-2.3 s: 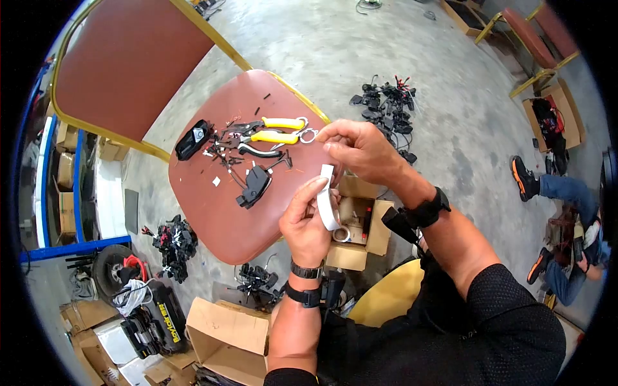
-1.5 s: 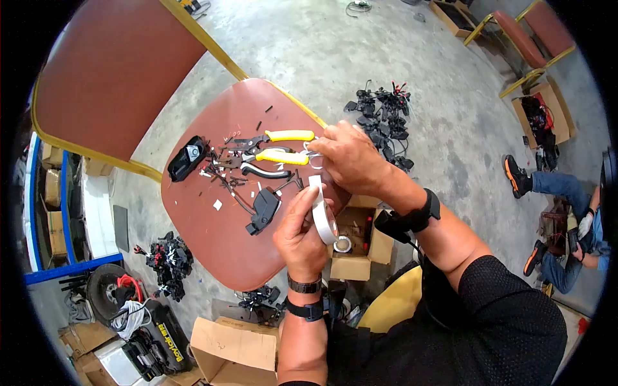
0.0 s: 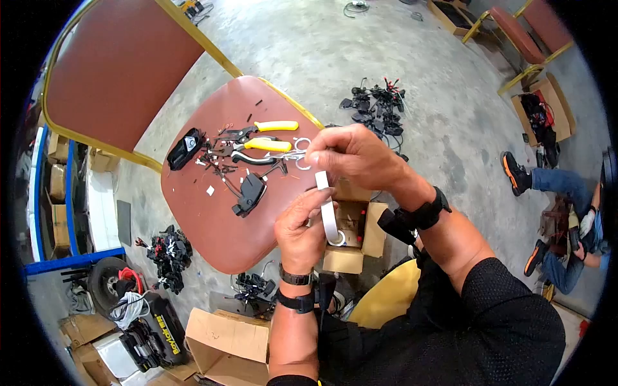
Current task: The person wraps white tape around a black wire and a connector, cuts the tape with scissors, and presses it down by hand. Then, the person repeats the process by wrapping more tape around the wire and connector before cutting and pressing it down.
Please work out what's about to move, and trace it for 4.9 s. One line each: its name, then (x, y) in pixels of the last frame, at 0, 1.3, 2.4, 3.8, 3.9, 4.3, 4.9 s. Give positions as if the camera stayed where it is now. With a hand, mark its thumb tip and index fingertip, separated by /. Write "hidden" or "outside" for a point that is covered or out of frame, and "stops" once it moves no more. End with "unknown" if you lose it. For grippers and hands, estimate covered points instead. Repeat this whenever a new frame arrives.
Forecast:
white tape roll: (328, 216) (321, 207) (325, 233) (333, 239) (333, 239) (333, 238) (222, 225)
small silver scissors: (289, 155) (296, 174) (352, 209) (352, 214) (352, 214) (352, 212) (323, 166)
left hand: (325, 213)/(328, 190) (322, 199)/(313, 173) (321, 224)/(324, 201) (325, 229)/(332, 204) (325, 228)/(332, 203) (327, 226)/(331, 201) (215, 220)/(188, 209)
right hand: (316, 165)/(310, 165) (328, 185)/(308, 180) (374, 221)/(358, 210) (371, 222)/(358, 213) (371, 221)/(357, 212) (370, 218)/(356, 210) (338, 175)/(332, 165)

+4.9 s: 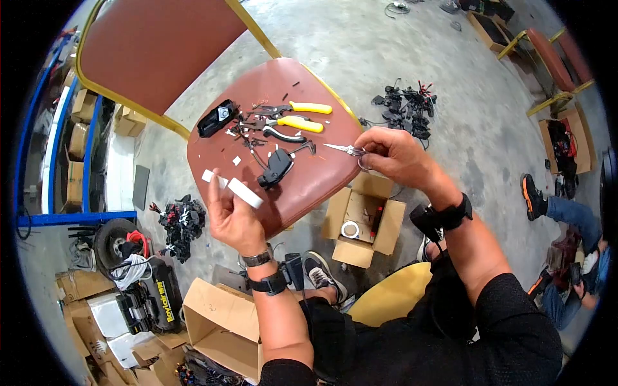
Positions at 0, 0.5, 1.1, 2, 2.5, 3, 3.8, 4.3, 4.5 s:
white tape roll: (244, 193) (243, 179) stops
small silver scissors: (351, 151) (320, 144) stops
black switch unit with wire and red connector: (276, 167) (276, 167) (276, 167) (276, 167) (278, 166) (363, 208) (370, 216) stops
short strip of white tape: (214, 179) (212, 171) (278, 165) (355, 172) (357, 146) (384, 128) (360, 192) (360, 206) (385, 177)
left hand: (239, 187)/(214, 173) (232, 182)/(215, 168) (305, 190)/(281, 162) (346, 200)/(334, 169) (274, 180)/(260, 172) (350, 218)/(342, 197) (369, 204)/(366, 185) (366, 206)/(368, 196) (352, 207)/(351, 192)
right hand: (364, 161)/(360, 151) (339, 147)/(330, 141) (333, 174)/(323, 158) (366, 172)/(365, 165) (368, 142)/(363, 142) (400, 126)/(393, 123) (372, 191)/(360, 182) (371, 202)/(362, 197) (396, 170)/(388, 166)

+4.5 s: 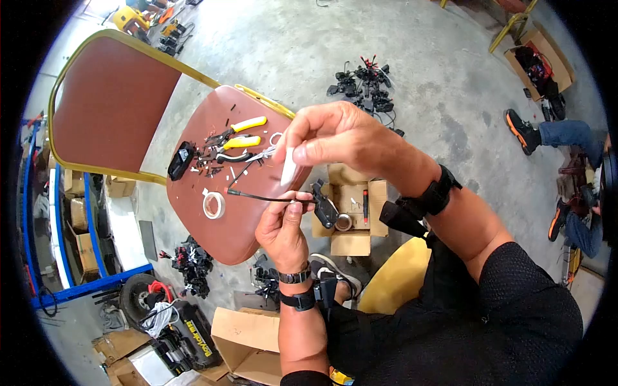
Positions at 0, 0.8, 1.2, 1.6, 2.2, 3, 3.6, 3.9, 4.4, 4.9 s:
black switch unit with wire and red connector: (324, 208) (315, 203) (317, 205) (316, 206) (315, 208) (315, 208) (303, 211) (299, 212) (298, 208) (318, 205)
short strip of white tape: (289, 168) (285, 184) (286, 189) (285, 190) (285, 192) (285, 191) (284, 193) (281, 195) (290, 182) (311, 181)
left hand: (294, 204)/(291, 190) (282, 204)/(277, 183) (281, 205)/(279, 185) (282, 204)/(280, 186) (280, 205)/(280, 187) (280, 206)/(281, 192) (278, 198)/(278, 191) (273, 196)/(273, 191) (280, 194)/(279, 190) (303, 191)/(301, 185)
right hand: (297, 157)/(288, 156) (290, 177)/(286, 180) (290, 182)/(283, 183) (290, 182)/(283, 185) (290, 186)/(281, 186) (290, 187)/(282, 186) (291, 192)/(287, 195) (293, 202)/(288, 200) (315, 182)/(296, 154) (311, 188)/(302, 178)

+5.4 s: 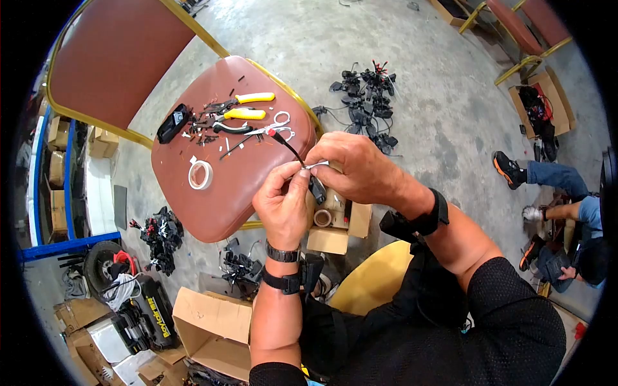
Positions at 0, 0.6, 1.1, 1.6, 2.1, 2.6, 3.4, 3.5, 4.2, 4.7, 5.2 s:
black switch unit with wire and red connector: (317, 189) (315, 190) (299, 172) (315, 184) (309, 182) (313, 181) (313, 189) (315, 188) (325, 187) (332, 185) (332, 181)
short strip of white tape: (317, 165) (307, 170) (310, 174) (308, 170) (308, 162) (304, 166) (304, 168) (304, 168) (306, 175) (308, 170) (306, 166)
left hand: (303, 172)/(298, 164) (299, 175)/(297, 168) (309, 180)/(305, 176) (306, 175)/(299, 159) (303, 170)/(301, 160) (300, 169)/(300, 165) (302, 171)/(301, 167) (303, 171)/(300, 167) (309, 175)/(303, 173) (308, 179)/(304, 170) (299, 179)/(303, 159)

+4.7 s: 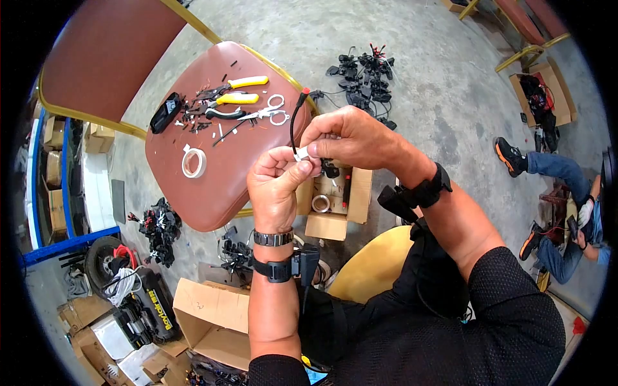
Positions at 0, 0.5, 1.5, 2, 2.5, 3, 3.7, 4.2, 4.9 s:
black switch unit with wire and red connector: (328, 168) (328, 164) (308, 160) (302, 165) (303, 167) (309, 161) (318, 148) (301, 140) (300, 151)
short strip of white tape: (302, 153) (301, 149) (293, 145) (287, 149) (287, 151) (289, 139) (294, 129) (290, 131) (290, 133)
left hand: (303, 163)/(299, 153) (293, 162)/(297, 142) (285, 155)/(284, 145) (279, 154)/(282, 147) (281, 156)/(283, 151) (282, 142)/(285, 131) (291, 138)/(290, 123) (290, 139)/(288, 125) (289, 138)/(288, 137)
right hand: (313, 150)/(306, 148) (312, 144)/(307, 140) (307, 144)/(305, 142) (304, 149)/(304, 147) (305, 156)/(304, 152) (306, 139)/(304, 136) (307, 126)/(303, 126) (303, 133)/(299, 128) (301, 135)/(298, 129)

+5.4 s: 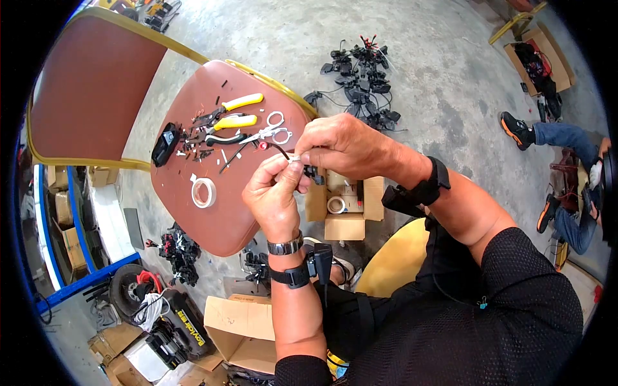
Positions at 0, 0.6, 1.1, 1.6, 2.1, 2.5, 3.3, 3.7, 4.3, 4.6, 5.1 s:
black switch unit with wire and red connector: (312, 175) (312, 174) (322, 172) (318, 174) (322, 176) (329, 171) (299, 157) (287, 160) (330, 192) (334, 190) (336, 192)
short strip of white tape: (295, 157) (300, 154) (308, 153) (302, 151) (299, 147) (299, 149) (296, 153) (294, 161) (296, 168) (295, 168) (293, 173)
left hand: (296, 164)/(292, 158) (300, 160)/(296, 157) (313, 159)/(310, 152) (306, 155)/(303, 151) (303, 156)/(299, 148) (299, 152)/(302, 146) (286, 157)/(291, 150) (290, 164)/(291, 157) (290, 175)/(297, 165) (300, 176)/(294, 164) (298, 176)/(291, 166)
right hand: (306, 160)/(302, 156) (312, 154)/(299, 145) (311, 146)/(310, 141) (308, 148)/(310, 145) (309, 148)/(306, 146) (307, 146)/(307, 143) (309, 153)/(311, 150) (310, 167)/(307, 162) (312, 179)/(311, 170) (311, 176)/(311, 169) (312, 182)/(310, 171)

